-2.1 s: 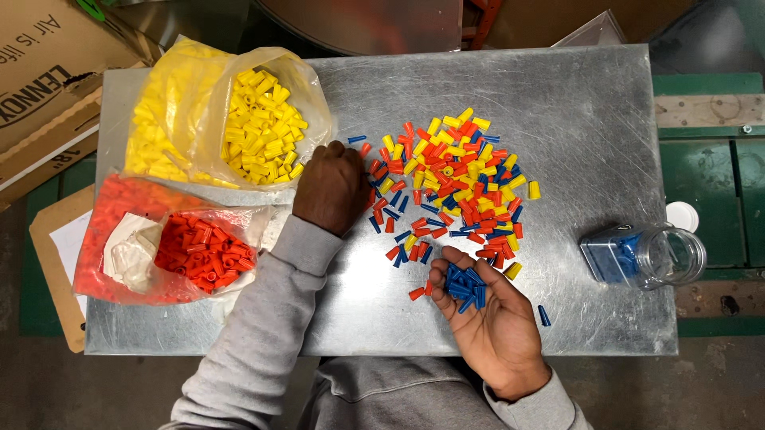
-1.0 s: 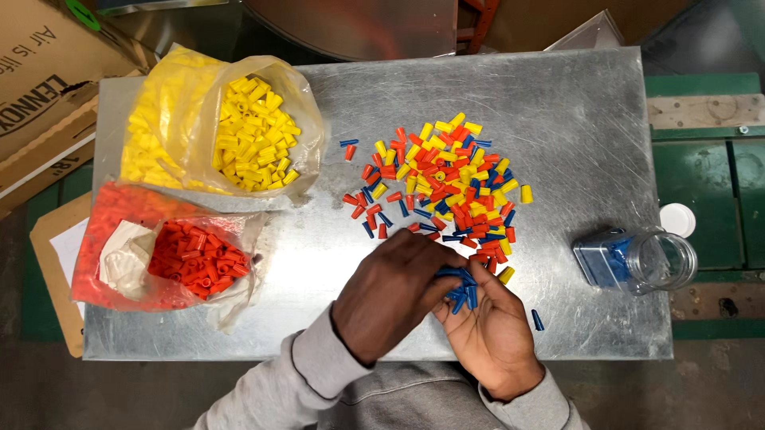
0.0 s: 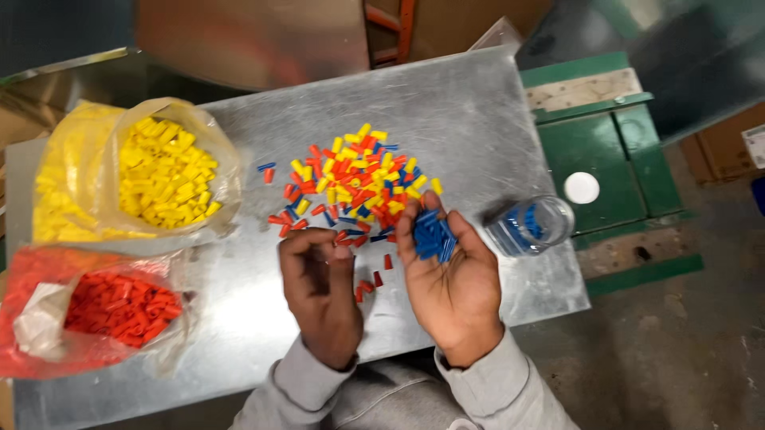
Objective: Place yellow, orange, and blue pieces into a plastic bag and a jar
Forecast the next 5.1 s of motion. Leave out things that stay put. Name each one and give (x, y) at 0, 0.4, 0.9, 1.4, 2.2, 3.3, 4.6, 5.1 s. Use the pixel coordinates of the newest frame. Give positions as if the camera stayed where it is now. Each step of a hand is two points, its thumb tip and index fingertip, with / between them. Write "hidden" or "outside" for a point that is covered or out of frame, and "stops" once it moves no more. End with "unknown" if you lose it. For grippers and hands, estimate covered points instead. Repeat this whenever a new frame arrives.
clear plastic jar: (530, 226) (526, 228) (488, 248) (468, 241) (505, 182) (490, 138) stops
handful of blue wire connectors: (433, 236) (602, 168) (568, 195) (499, 223) hidden hidden hidden hidden
handful of orange wire connectors: hidden hidden hidden hidden hidden (364, 287) (246, 318) (241, 317)
left hand: (352, 250)/(344, 239) (545, 260)/(495, 186) (503, 278)/(480, 225) (485, 273)/(449, 224) (473, 277)/(431, 225) (359, 302)/(377, 276) (227, 303)/(259, 285) (220, 302)/(253, 285)
right hand: (456, 215)/(432, 199) (630, 141)/(621, 122) (593, 160)/(563, 162) (527, 181)/(495, 189) (481, 207)/(544, 129) (397, 267)/(387, 251) (321, 313)/(324, 290) (314, 301)/(307, 291)

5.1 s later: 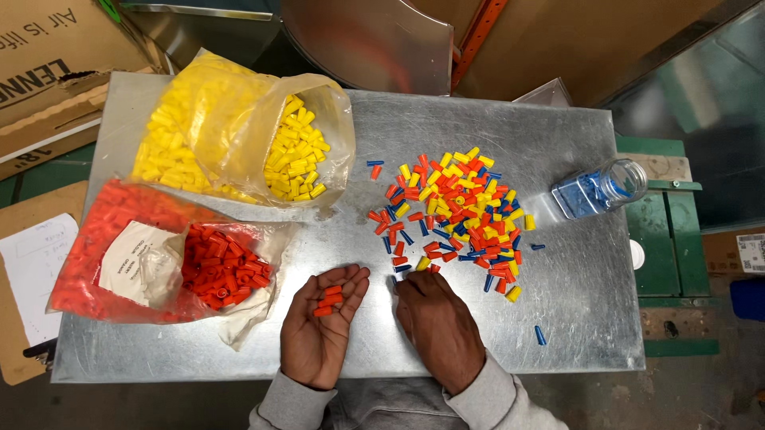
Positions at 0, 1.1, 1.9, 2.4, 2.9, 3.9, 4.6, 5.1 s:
handful of orange wire connectors: (329, 300) (315, 297) (315, 287) (323, 283) (309, 303) (334, 292) (326, 291) (317, 304)
left hand: (312, 280)/(345, 271) (298, 277)/(329, 264) (298, 270)/(328, 257) (305, 265)/(333, 252) (297, 282)/(324, 270) (318, 270)/(346, 259) (308, 268)/(335, 256) (298, 278)/(323, 265)
right hand: (404, 300)/(398, 289) (398, 250)/(378, 230) (372, 232)/(356, 218) (344, 257)/(333, 245) (397, 355)/(388, 332) (380, 235)/(379, 232) (357, 205)/(351, 195) (326, 249)/(323, 244)

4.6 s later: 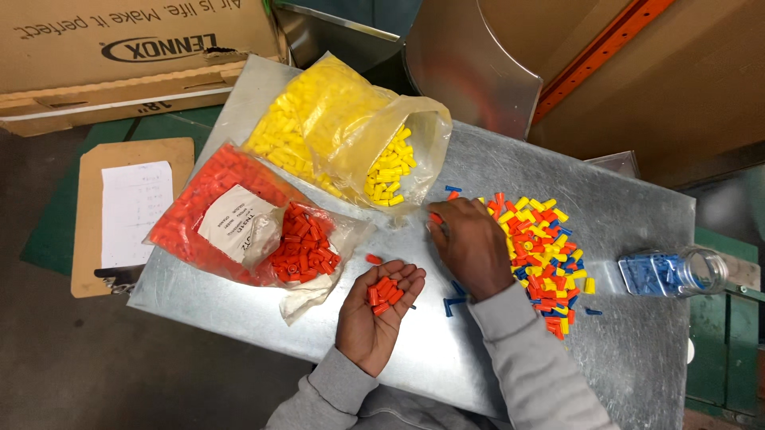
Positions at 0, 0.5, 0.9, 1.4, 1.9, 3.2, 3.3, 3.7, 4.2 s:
handful of orange wire connectors: (384, 295) (372, 305) (328, 341) (395, 305) (393, 302) (412, 289) (413, 286) (418, 267) (459, 265)
left hand: (374, 269)/(398, 265) (362, 276)/(386, 270) (316, 315)/(343, 305) (385, 275)/(412, 271) (384, 272)/(409, 269) (403, 264)/(427, 262) (404, 260)/(427, 258) (404, 243)/(427, 233) (411, 246)/(431, 210)
right hand: (433, 224)/(429, 213) (402, 257)/(401, 251) (361, 263)/(370, 259) (459, 222)/(464, 210) (450, 201)/(456, 189) (493, 213)/(489, 210) (490, 222)/(489, 220) (471, 248)/(463, 215) (459, 246)/(434, 220)

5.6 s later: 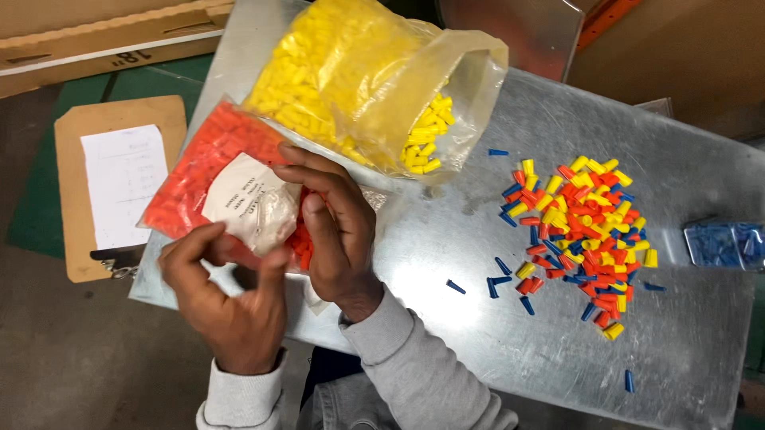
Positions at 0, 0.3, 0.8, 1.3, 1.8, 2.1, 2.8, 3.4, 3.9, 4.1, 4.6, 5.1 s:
handful of blue wire connectors: hidden hidden hidden (563, 371) (571, 366) (576, 363) (591, 402) outside (631, 423) (642, 405) (660, 392) (665, 378)
left hand: (279, 247)/(230, 232) (430, 301)/(435, 287) (518, 342)/(529, 336) (506, 292)/(514, 290) (612, 383)/(614, 379) (530, 183)/(546, 163) (565, 327)/(573, 313) (677, 381)/(685, 375) (723, 429)/(725, 418) (615, 336)/(611, 330) (741, 397)/(721, 392) (725, 345)/(718, 346)
right hand: (317, 198)/(283, 170) (490, 285)/(452, 276) (569, 369)/(531, 337) (588, 359)/(542, 339) (573, 339)/(539, 314) (600, 343)/(558, 320) (616, 382)/(573, 358) (648, 423)/(605, 392) (644, 412)/(630, 394) (664, 401)/(621, 369) (669, 380)/(651, 363) (691, 369)/(658, 343)

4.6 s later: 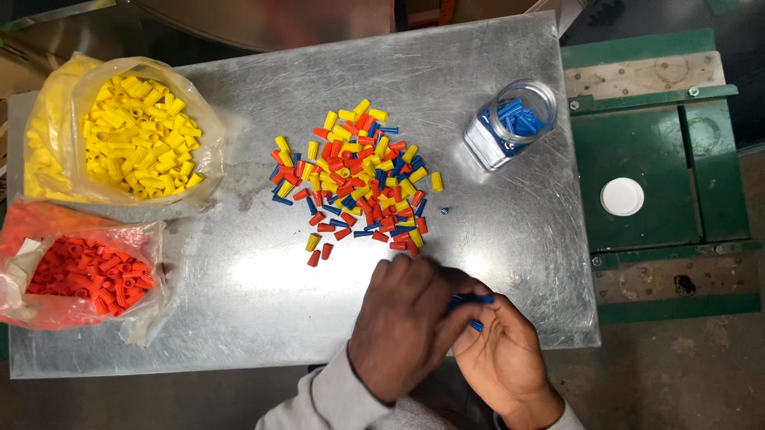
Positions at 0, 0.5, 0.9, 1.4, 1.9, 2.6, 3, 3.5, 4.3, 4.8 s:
handful of blue wire connectors: (473, 309) (483, 293) (453, 288) (413, 306) (390, 311) (373, 304) (372, 306) (362, 306) stops
left hand: (471, 296)/(458, 297) (468, 245)/(462, 248) (367, 238)/(363, 228) (330, 237)/(338, 220) (329, 243)/(326, 236) (330, 250)/(330, 256) (307, 214)/(313, 202) (309, 243)/(315, 246) (299, 250)/(311, 248) (267, 189)/(267, 187)
right hand: (481, 294)/(461, 283) (503, 275)/(476, 259) (473, 265)/(442, 255) (433, 281)/(399, 272) (410, 287)/(378, 276) (397, 285)/(374, 268) (395, 284)/(366, 274) (385, 283)/(354, 272) (373, 282)/(355, 264) (377, 284)/(351, 277)

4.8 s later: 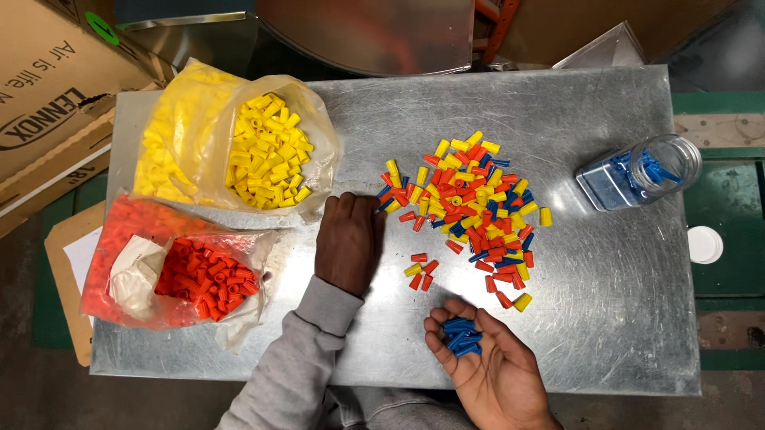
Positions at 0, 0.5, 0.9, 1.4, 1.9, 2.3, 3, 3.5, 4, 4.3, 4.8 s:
clear plastic jar: (637, 173) (637, 173) (637, 173) (637, 173) (637, 173) (637, 173) (629, 242) (632, 242) (631, 235) stops
handful of blue wire connectors: (461, 337) (459, 329) (469, 334) (528, 347) (559, 339) (554, 317) outside (664, 232) hidden hidden hidden
left hand: (380, 210)/(378, 208) (353, 212)/(365, 192) (345, 196)/(344, 202) (483, 290)/(489, 276) (493, 292)/(490, 280) (591, 333)/(571, 321) (653, 273)/(630, 211) (658, 274)/(624, 215) (622, 284)/(589, 230) (481, 280)/(484, 270) (451, 272)/(463, 260)
right hand: (485, 315)/(451, 304) (481, 311)/(450, 298) (495, 315)/(462, 301) (553, 331)/(527, 321) (587, 322)/(556, 307) (589, 302)/(555, 279) outside outside/(697, 183) outside (549, 316)/(546, 303) (508, 291)/(507, 264)

